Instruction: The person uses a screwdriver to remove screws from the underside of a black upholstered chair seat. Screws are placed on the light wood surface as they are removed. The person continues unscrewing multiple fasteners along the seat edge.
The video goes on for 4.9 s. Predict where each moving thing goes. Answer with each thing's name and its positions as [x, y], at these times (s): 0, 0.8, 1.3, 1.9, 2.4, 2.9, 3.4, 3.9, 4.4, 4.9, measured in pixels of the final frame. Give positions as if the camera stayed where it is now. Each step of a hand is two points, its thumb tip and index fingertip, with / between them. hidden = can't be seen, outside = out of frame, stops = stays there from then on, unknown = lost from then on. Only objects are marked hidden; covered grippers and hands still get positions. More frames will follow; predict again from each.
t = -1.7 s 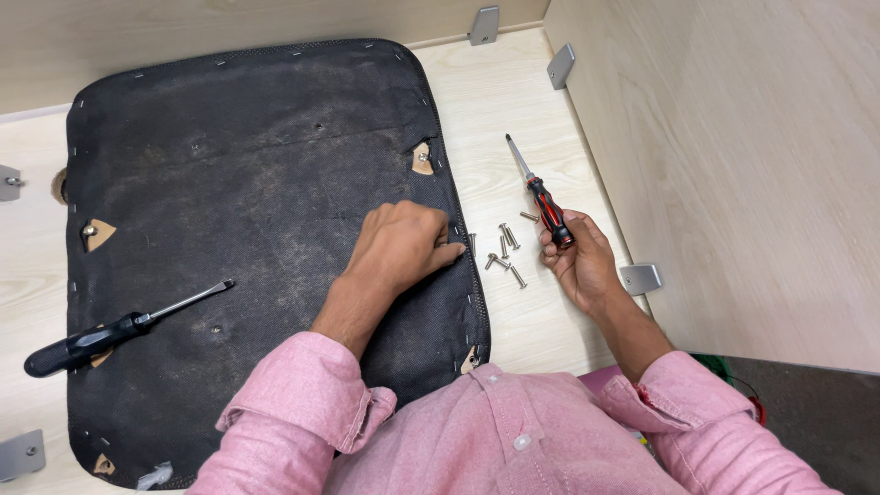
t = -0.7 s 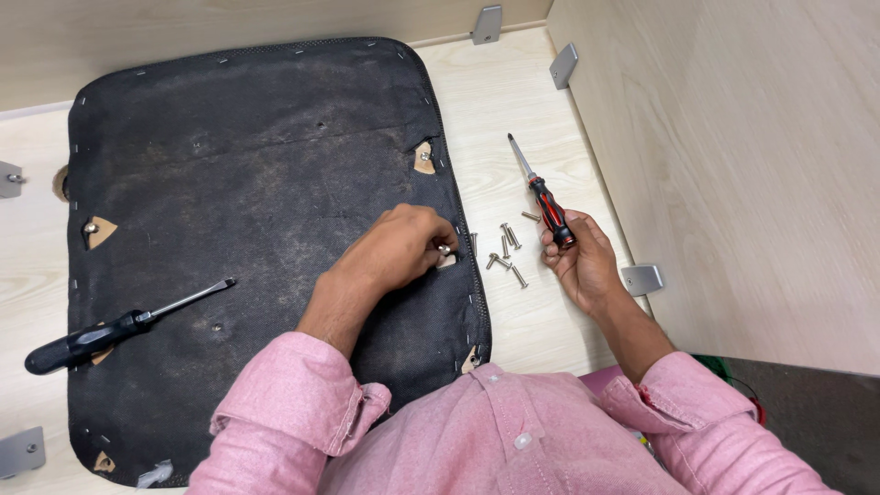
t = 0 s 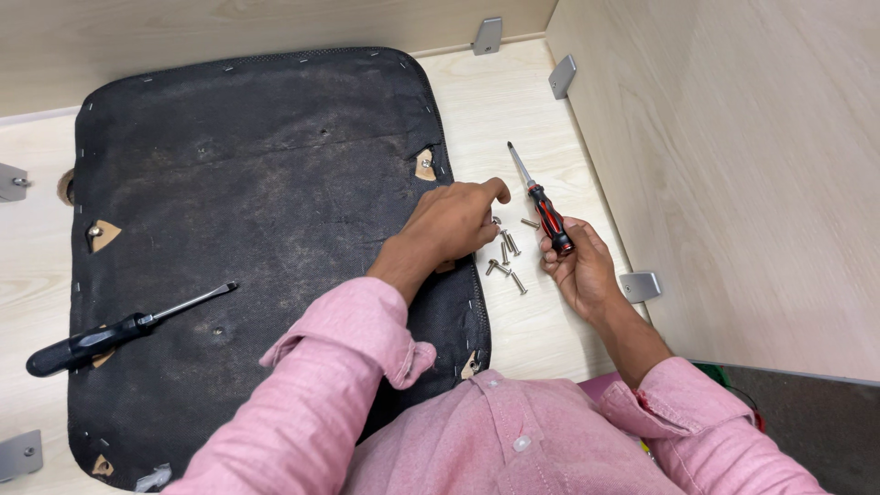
red and black screwdriver: [538, 197] [542, 196] [545, 197] [546, 168] [507, 133] [463, 142] [466, 151] [457, 147] [448, 123] [433, 108]
left hand: [487, 228]/[496, 201] [487, 221]/[490, 222] [491, 221]/[492, 218] [473, 241]/[472, 207] [461, 217]/[427, 159] [461, 218]/[396, 134] [457, 221]/[422, 149] [455, 215]/[423, 151] [449, 212]/[422, 152] [447, 210]/[421, 154]
right hand: [568, 220]/[556, 221] [569, 219]/[559, 221] [571, 219]/[561, 220] [546, 224]/[549, 198] [522, 187]/[531, 156] [502, 166]/[512, 137] [484, 155]/[495, 117] [470, 151]/[479, 111] [443, 100]/[464, 66] [442, 80]/[421, 11]

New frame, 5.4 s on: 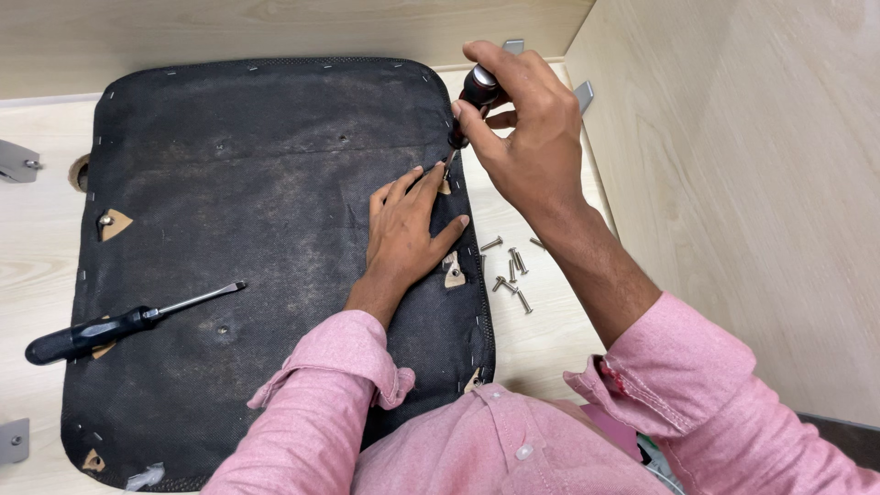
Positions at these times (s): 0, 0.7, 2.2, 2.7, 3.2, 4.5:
left hand: [465, 221]/[437, 165] [459, 221]/[437, 166] [451, 179]/[444, 167] stops
right hand: [459, 99]/[468, 47] [471, 101]/[476, 34] [462, 106]/[463, 43] [425, 105]/[428, 55] [453, 106]/[451, 36] [445, 96]/[460, 42]

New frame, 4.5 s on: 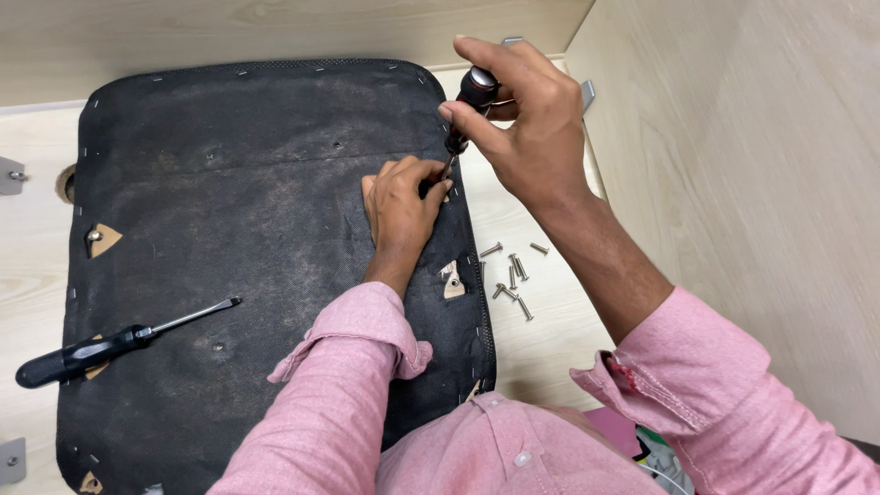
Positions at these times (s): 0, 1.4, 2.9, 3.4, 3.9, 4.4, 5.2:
red and black screwdriver: [459, 132] [452, 116] [462, 125] [457, 121] [455, 108] [425, 127] [430, 107]
silver screw: [445, 179] [445, 175] [446, 179] [440, 177] [435, 169] [432, 167] [428, 163]
right hand: [444, 103]/[458, 47] [424, 121]/[427, 61] [442, 120]/[428, 83] [450, 123]/[431, 80] [441, 110]/[447, 53] [405, 141]/[407, 93] [438, 113]/[425, 66]

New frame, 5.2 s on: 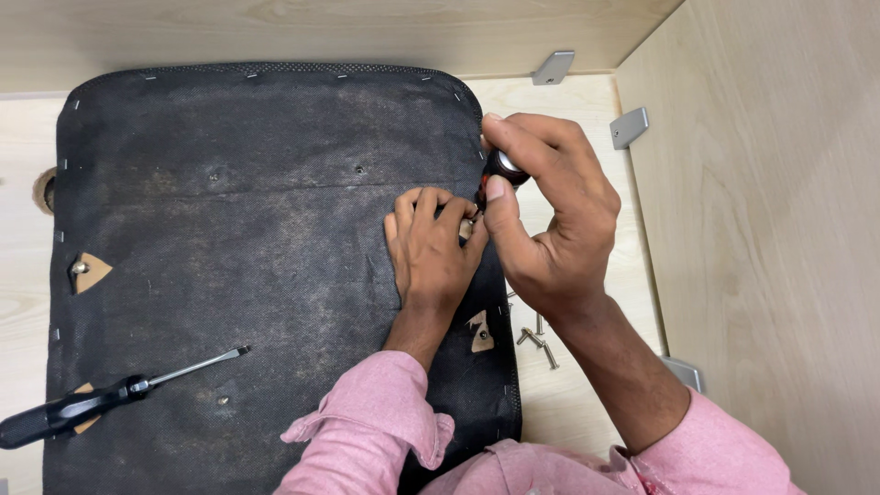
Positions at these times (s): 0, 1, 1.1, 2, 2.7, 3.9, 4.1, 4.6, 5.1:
red and black screwdriver: [491, 182] [515, 189] [512, 192] [509, 206] [520, 212] [511, 211] [513, 210] [521, 218] [513, 214]
silver screw: [472, 221] hidden hidden [489, 241] [483, 243] [495, 280] [495, 278] [500, 277] [503, 270]
left hand: [487, 221]/[471, 212] [476, 236]/[478, 210] [473, 234]/[476, 211] [475, 246]/[481, 206] [472, 246]/[485, 206] [475, 272]/[476, 201] [477, 270]/[477, 204] [480, 267]/[474, 201] [484, 270]/[476, 192]
right hand: [499, 185]/[494, 135] [510, 190]/[518, 119] [503, 194]/[511, 132] [519, 166]/[494, 125] [512, 166]/[516, 132] [495, 199]/[496, 155] [501, 191]/[509, 140] [540, 169]/[538, 119] [522, 169]/[501, 135]

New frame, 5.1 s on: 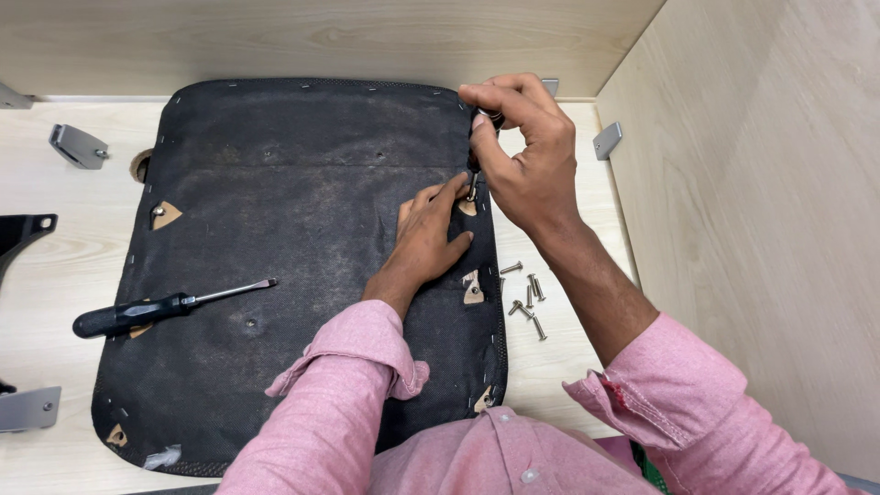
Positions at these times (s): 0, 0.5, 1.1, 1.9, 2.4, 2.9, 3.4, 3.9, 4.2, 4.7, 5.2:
right hand: [480, 117]/[463, 92] [491, 119]/[480, 93] [471, 139]/[478, 103] [469, 137]/[471, 104] [462, 136]/[465, 109] [483, 125]/[487, 96] [474, 130]/[472, 101] [457, 133]/[459, 104] [479, 116]/[460, 92] [479, 113]/[470, 84] [474, 113]/[465, 84]

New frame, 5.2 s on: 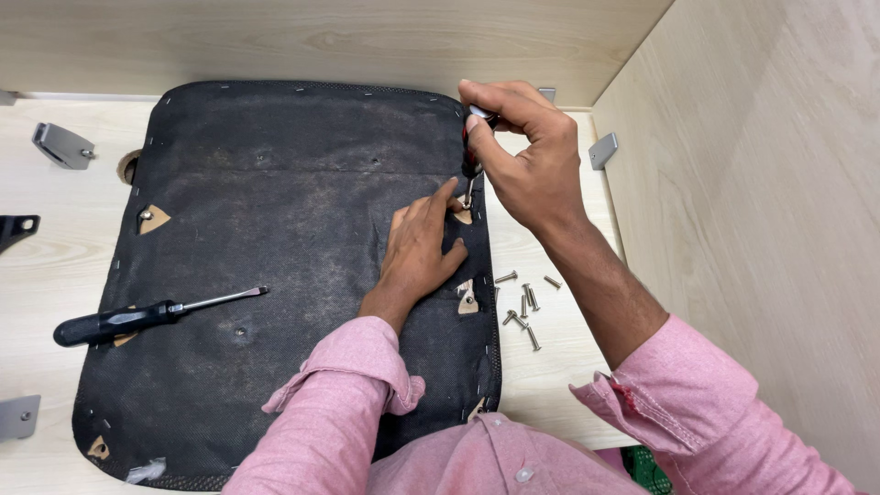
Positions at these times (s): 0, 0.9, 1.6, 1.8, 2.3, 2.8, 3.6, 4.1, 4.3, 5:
red and black screwdriver: [472, 159] [468, 153] [484, 155] [488, 155] [498, 158] [550, 176] [514, 185] [542, 201] [578, 228] [553, 233]
left hand: [460, 248]/[450, 181] [463, 244]/[459, 183] [459, 243]/[453, 179] [459, 241]/[452, 178] [473, 207]/[464, 199] [473, 181]/[446, 176] [469, 202]/[446, 202] [463, 179]/[448, 178] [471, 202]/[473, 193] [464, 202]/[463, 193]
right hand: [473, 118]/[463, 88] [454, 131]/[445, 99] [500, 123]/[498, 76] [497, 110]/[495, 78] [504, 132]/[508, 90] [615, 168]/[620, 169] [555, 221]/[544, 211] [543, 246]/[539, 226] [561, 256]/[563, 249] [545, 271]/[539, 271]

